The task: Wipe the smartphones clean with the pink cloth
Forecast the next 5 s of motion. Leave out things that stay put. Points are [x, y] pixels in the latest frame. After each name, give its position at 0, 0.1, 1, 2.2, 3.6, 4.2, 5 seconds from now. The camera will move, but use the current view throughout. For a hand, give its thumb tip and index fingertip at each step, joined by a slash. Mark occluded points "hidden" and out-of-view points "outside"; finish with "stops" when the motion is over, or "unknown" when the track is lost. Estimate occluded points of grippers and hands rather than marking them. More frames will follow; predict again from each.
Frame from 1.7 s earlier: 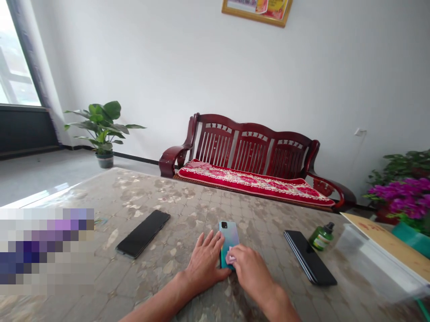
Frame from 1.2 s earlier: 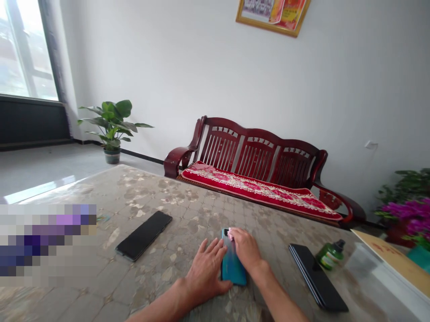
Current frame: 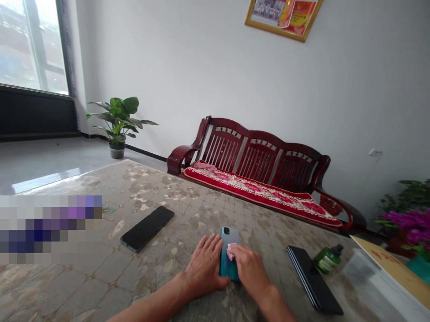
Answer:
pink cloth: [231, 250] [230, 262] [228, 253] [232, 249] [235, 250] [236, 261] [248, 256]
left hand: [228, 281]/[226, 244] [227, 280]/[226, 244] [230, 290]/[226, 243] [228, 291]/[227, 252] [229, 282]/[229, 258] [228, 278]/[228, 257] [255, 272]/[239, 254]
right hand: [235, 254]/[228, 258] [237, 263]/[226, 269] [234, 256]/[225, 263] [238, 253]/[228, 256] [241, 255]/[230, 256] [242, 263]/[233, 267] [250, 255]/[244, 255]

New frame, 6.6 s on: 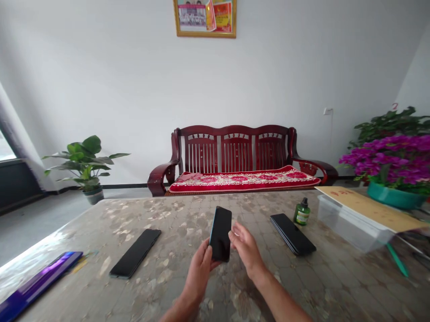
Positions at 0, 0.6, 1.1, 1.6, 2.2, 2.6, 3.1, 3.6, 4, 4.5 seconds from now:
pink cloth: [238, 235] [239, 235] [239, 236] [239, 236] [239, 236] [238, 240] [233, 242] [234, 242] stops
smartphone with turquoise back: [220, 233] [238, 238] [286, 226] [288, 229] [293, 231] stops
black smartphone: [136, 252] [136, 252] [136, 252] [136, 252] [136, 252] [136, 252] [136, 252] [136, 252] [140, 252] [164, 252]
left hand: [218, 247]/[218, 241] [235, 271]/[234, 247] [226, 264]/[231, 250] [227, 265]/[235, 260] [227, 266]/[235, 262] [226, 268]/[235, 262] [219, 261]/[227, 251] [169, 240]/[165, 227] [150, 246]/[141, 243] [174, 247]/[166, 238]
right hand: [229, 232]/[231, 222] [232, 238]/[237, 218] [288, 229]/[285, 208] [290, 234]/[286, 215] [249, 229]/[250, 227] [242, 238]/[242, 237] [234, 243]/[234, 241] [234, 242]/[234, 232] [233, 239]/[231, 236] [237, 238]/[235, 238]

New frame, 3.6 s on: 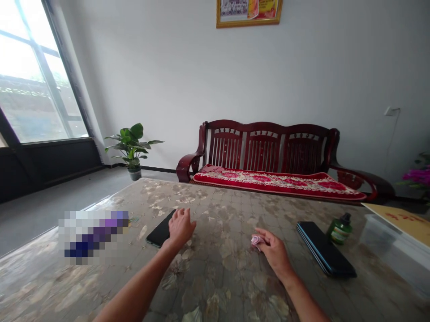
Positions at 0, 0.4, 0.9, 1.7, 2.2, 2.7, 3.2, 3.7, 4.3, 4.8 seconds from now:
pink cloth: [257, 241] [257, 239] [257, 238] [260, 236] [253, 238] [239, 245] [240, 235] [242, 232] stops
black smartphone: [165, 228] [169, 227] [189, 232] [236, 250] [242, 253] [243, 250] stops
left hand: [193, 223]/[190, 211] [177, 225]/[170, 220] [197, 230]/[190, 220] [236, 252]/[236, 233] [231, 278]/[243, 259] [241, 278]/[246, 268] [243, 279]/[246, 272] stops
right hand: [255, 241]/[255, 230] [254, 238]/[251, 234] [257, 238]/[255, 237] [258, 237]/[258, 229] [257, 239]/[251, 237] [249, 251]/[238, 253] [248, 241]/[239, 239] [253, 237]/[242, 235] stops

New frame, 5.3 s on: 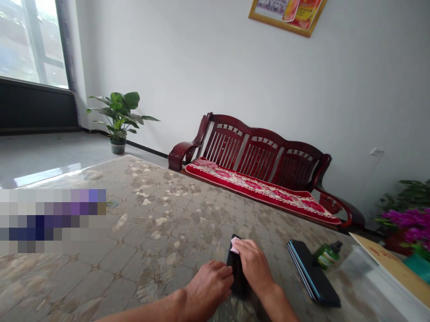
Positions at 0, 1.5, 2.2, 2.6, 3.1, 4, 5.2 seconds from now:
pink cloth: [235, 245] [241, 246] [240, 245] [239, 259] [232, 254] [243, 248] [238, 262]
right hand: [243, 250]/[230, 244] [246, 251]/[235, 247] [245, 250]/[235, 246] [244, 264]/[233, 258] [237, 258]/[226, 254] [248, 255]/[237, 250] [245, 266]/[234, 266]

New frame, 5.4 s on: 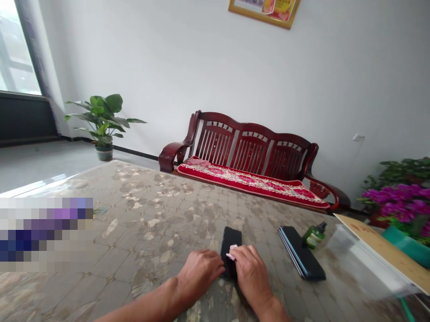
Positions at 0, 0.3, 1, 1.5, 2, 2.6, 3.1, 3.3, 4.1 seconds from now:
pink cloth: [232, 252] [233, 252] [233, 251] [235, 247] [229, 245] [224, 252] [220, 257] [231, 248] [217, 240]
black smartphone: [230, 253] [229, 252] [230, 254] [221, 246] [217, 249] [216, 248] [217, 248] [216, 247] [210, 246]
left hand: [222, 265]/[220, 272] [213, 250]/[221, 248] [225, 248]/[243, 244] [201, 256]/[211, 234] [209, 260]/[209, 241] [212, 263]/[210, 240] [211, 261]/[210, 238] [209, 262]/[210, 238] [207, 261]/[206, 237]
right hand: [237, 255]/[228, 255] [234, 255]/[227, 254] [233, 257]/[228, 256] [238, 252]/[230, 249] [234, 250]/[224, 247] [229, 254]/[220, 253] [227, 260]/[217, 257] [236, 253]/[225, 250] [220, 244]/[213, 244]

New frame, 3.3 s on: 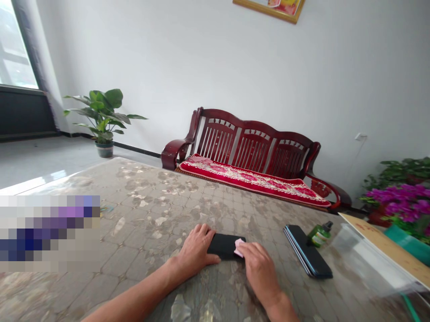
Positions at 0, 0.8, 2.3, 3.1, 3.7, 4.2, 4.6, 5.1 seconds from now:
pink cloth: [239, 247] [225, 239] [233, 238] [224, 246] [233, 244] [238, 244] [231, 246] [234, 245]
right hand: [245, 252]/[233, 249] [228, 243]/[221, 243] [236, 242]/[227, 240] [227, 251]/[220, 247] [236, 248]/[227, 246] [241, 247]/[231, 245] [235, 249]/[226, 248] [238, 248]/[228, 247]

